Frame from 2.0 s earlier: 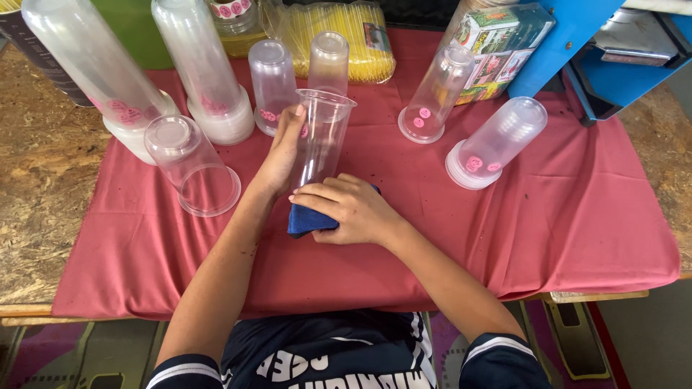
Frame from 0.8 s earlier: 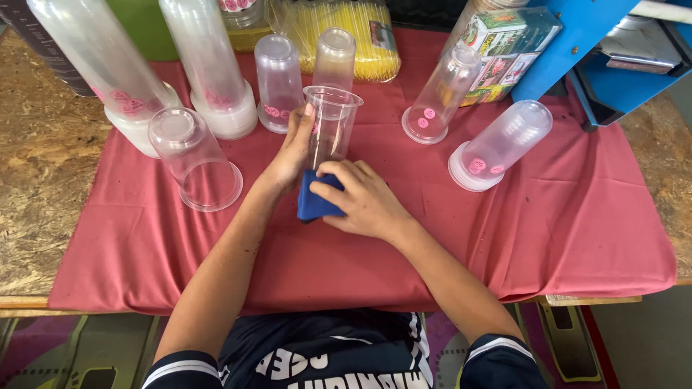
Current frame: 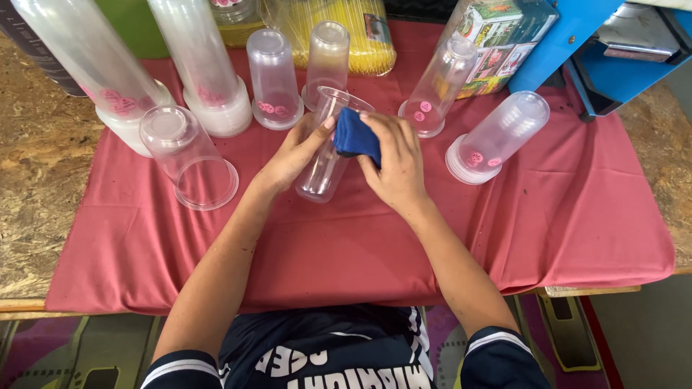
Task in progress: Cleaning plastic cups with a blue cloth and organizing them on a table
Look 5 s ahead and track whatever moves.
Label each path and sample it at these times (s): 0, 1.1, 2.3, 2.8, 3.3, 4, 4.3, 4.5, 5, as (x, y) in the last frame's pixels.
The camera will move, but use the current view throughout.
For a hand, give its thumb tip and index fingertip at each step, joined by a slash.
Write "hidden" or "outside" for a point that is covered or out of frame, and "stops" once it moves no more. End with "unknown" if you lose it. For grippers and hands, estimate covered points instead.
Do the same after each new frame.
clear plastic cup with pink sticker: (330, 146) (324, 137) (323, 133) (322, 135) (337, 116) (341, 125) (341, 132) (340, 136) (347, 141)
blue cloth with black trim: (357, 135) (334, 163) (320, 213) (341, 176) (404, 128) (371, 147) (373, 144) (382, 135) (404, 121)
left hand: (335, 119)/(337, 122) (305, 107)/(314, 104) (306, 102)/(314, 105) (307, 103)/(320, 104) (353, 146)/(321, 88) (354, 150)/(330, 98) (354, 162)/(344, 105) (353, 163)/(350, 110) (354, 167)/(358, 113)
right hand: (360, 149)/(361, 116) (336, 174)/(329, 149) (309, 225)/(306, 197) (326, 187)/(330, 155) (393, 132)/(414, 104) (355, 168)/(359, 133) (360, 163)/(363, 132) (365, 152)/(372, 122) (387, 129)/(399, 100)

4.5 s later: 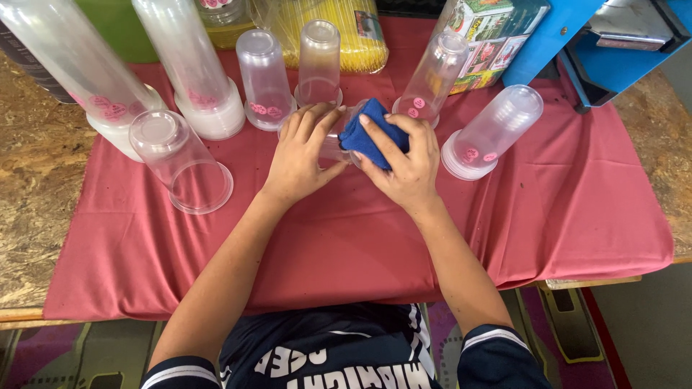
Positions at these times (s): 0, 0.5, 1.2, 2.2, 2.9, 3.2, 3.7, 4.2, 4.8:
clear plastic cup with pink sticker: (332, 135) (340, 140) (336, 122) (328, 115) (330, 117) (345, 136) (345, 141) (345, 137) (334, 130)
blue cloth with black trim: (373, 133) (395, 118) (388, 131) (376, 146) (383, 138) (394, 117) (383, 125) (389, 133) (380, 132)
left hand: (347, 162)/(341, 108) (348, 165)/(350, 111) (353, 150)/(325, 97) (351, 143)/(306, 88) (352, 149)/(313, 92) (356, 167)/(340, 106) (358, 171)/(345, 110) (355, 171)/(337, 111) (345, 157)/(328, 100)
right hand: (357, 150)/(362, 120) (379, 127)/(389, 97) (377, 127)/(391, 84) (374, 140)/(386, 112) (380, 132)/(393, 100) (392, 124)/(415, 85) (371, 144)/(375, 94) (400, 132)/(395, 84) (373, 151)/(382, 90)

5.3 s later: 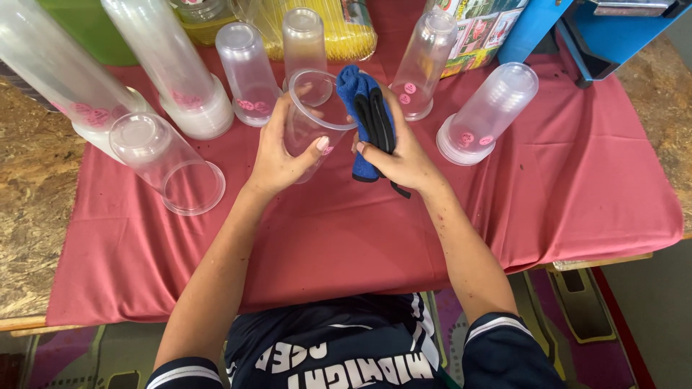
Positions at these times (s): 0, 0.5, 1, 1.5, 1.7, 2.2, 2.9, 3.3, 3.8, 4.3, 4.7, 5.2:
clear plastic cup with pink sticker: (316, 121) (301, 117) (307, 111) (317, 135) (324, 142) (331, 134) (306, 109) (296, 100) (300, 107) (301, 113) stops
blue cloth with black trim: (368, 121) (363, 121) (353, 125) (356, 124) (360, 117) (373, 106) (363, 111) (355, 121) (348, 133) (347, 130) (345, 129) (346, 124)
left hand: (326, 138)/(307, 83) (314, 124)/(295, 76) (328, 136)/(295, 78) (342, 159)/(325, 100) (342, 160)/(326, 106) (344, 166)/(324, 101) (327, 136)/(285, 80) (319, 127)/(270, 75) (320, 133)/(281, 76) (319, 133)/(293, 81) (316, 129)/(297, 82) (319, 138)/(305, 86)
right hand: (358, 147)/(373, 82) (356, 146)/(361, 72) (362, 157)/(344, 105) (364, 145)/(344, 109) (363, 138)/(348, 96) (376, 130)/(362, 79) (372, 137)/(353, 87) (369, 151)/(342, 96) (360, 158)/(333, 113) (348, 150)/(336, 109) (338, 161)/(333, 106) (335, 150)/(338, 102)

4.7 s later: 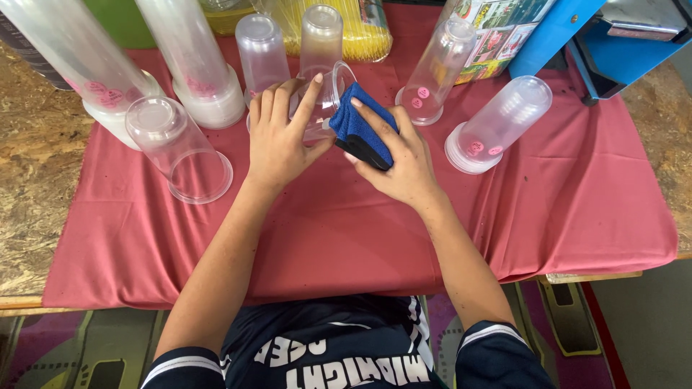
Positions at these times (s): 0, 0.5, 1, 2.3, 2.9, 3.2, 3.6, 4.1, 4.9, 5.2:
clear plastic cup with pink sticker: (319, 108) (320, 111) (322, 117) (338, 130) (332, 110) (320, 101) (308, 91) (290, 93) (278, 98) (315, 127)
blue cloth with black trim: (363, 128) (366, 123) (368, 121) (389, 120) (385, 120) (377, 122) (368, 126) (351, 135) (319, 166) (345, 136)
left hand: (331, 126)/(318, 78) (333, 135)/(326, 82) (332, 141)/(330, 89) (350, 151)/(349, 103) (347, 135)/(325, 80) (340, 124)/(307, 73) (325, 110)/(285, 66) (305, 97)/(267, 56) (244, 74)/(289, 67) (293, 80)/(325, 81)
right hand: (353, 159)/(354, 104) (352, 148)/(360, 100) (353, 141)/(364, 97) (380, 113)/(391, 85) (377, 116)/(386, 85) (370, 125)/(378, 90) (362, 137)/(368, 94) (347, 161)/(348, 116) (317, 191)/(308, 154) (338, 167)/(339, 127)

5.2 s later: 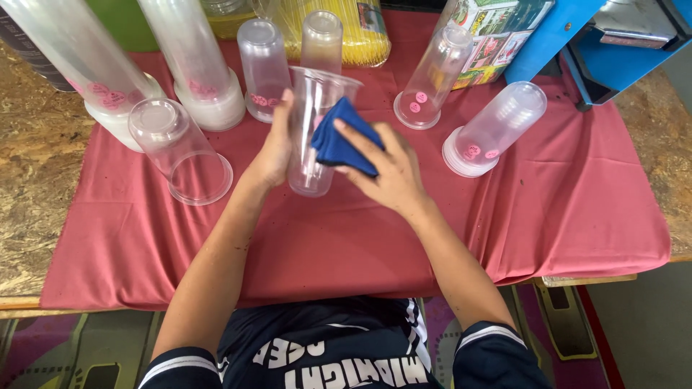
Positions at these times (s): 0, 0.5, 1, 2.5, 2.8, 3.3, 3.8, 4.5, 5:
clear plastic cup with pink sticker: (316, 130) (308, 126) (320, 137) (320, 135) (326, 149) (318, 140) (310, 121) (322, 155) (324, 146)
blue cloth with black trim: (346, 138) (333, 162) (361, 138) (337, 162) (354, 143) (349, 142) (314, 184) (343, 151) (355, 140)
left hand: (295, 83)/(326, 84) (288, 86)/(324, 106) (307, 100)/(328, 115) (308, 98)/(319, 104) (335, 123)/(341, 121) (319, 86)/(331, 95) (278, 89)/(305, 98) (335, 116)/(338, 126) (317, 101)/(329, 99)
right hand: (339, 169)/(340, 129) (330, 184)/(322, 149) (352, 162)/(354, 126) (331, 185)/(326, 148) (346, 168)/(348, 130) (341, 168)/(343, 131) (313, 207)/(301, 176) (335, 177)/(332, 140) (347, 166)/(348, 128)

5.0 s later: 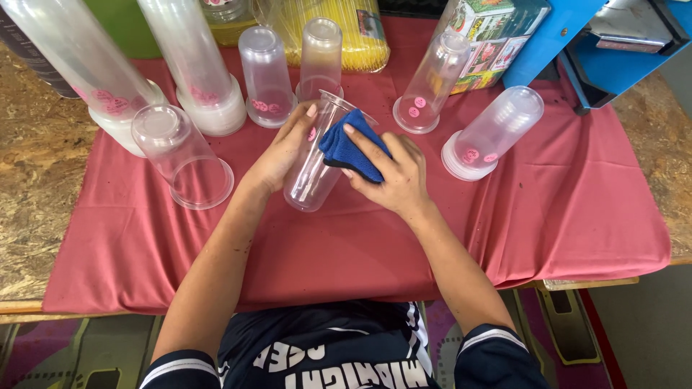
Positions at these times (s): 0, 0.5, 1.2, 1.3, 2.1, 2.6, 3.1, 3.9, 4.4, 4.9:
clear plastic cup with pink sticker: (323, 150) (318, 143) (318, 138) (319, 137) (324, 150) (294, 123) (288, 121) (282, 115) stops
blue cloth with black trim: (354, 145) (341, 152) (304, 194) (306, 190) (340, 152) (321, 173) (304, 219) (308, 210) (317, 208) (310, 206)
left hand: (316, 106)/(329, 104) (309, 107)/(316, 103) (311, 106)/(315, 103) (313, 106)/(319, 109) (323, 115)/(325, 118) (272, 89)/(291, 88) (254, 89)/(289, 86) (240, 85)/(286, 90) (239, 81)/(286, 90) (242, 86)/(281, 94)
right hand: (346, 170)/(347, 132) (335, 177)/(334, 140) (303, 218)/(290, 186) (304, 215)/(291, 184) (334, 177)/(333, 140) (321, 196)/(311, 163) (309, 241)/(288, 216) (307, 228)/(292, 201) (320, 227)/(307, 192) (312, 228)/(296, 197)

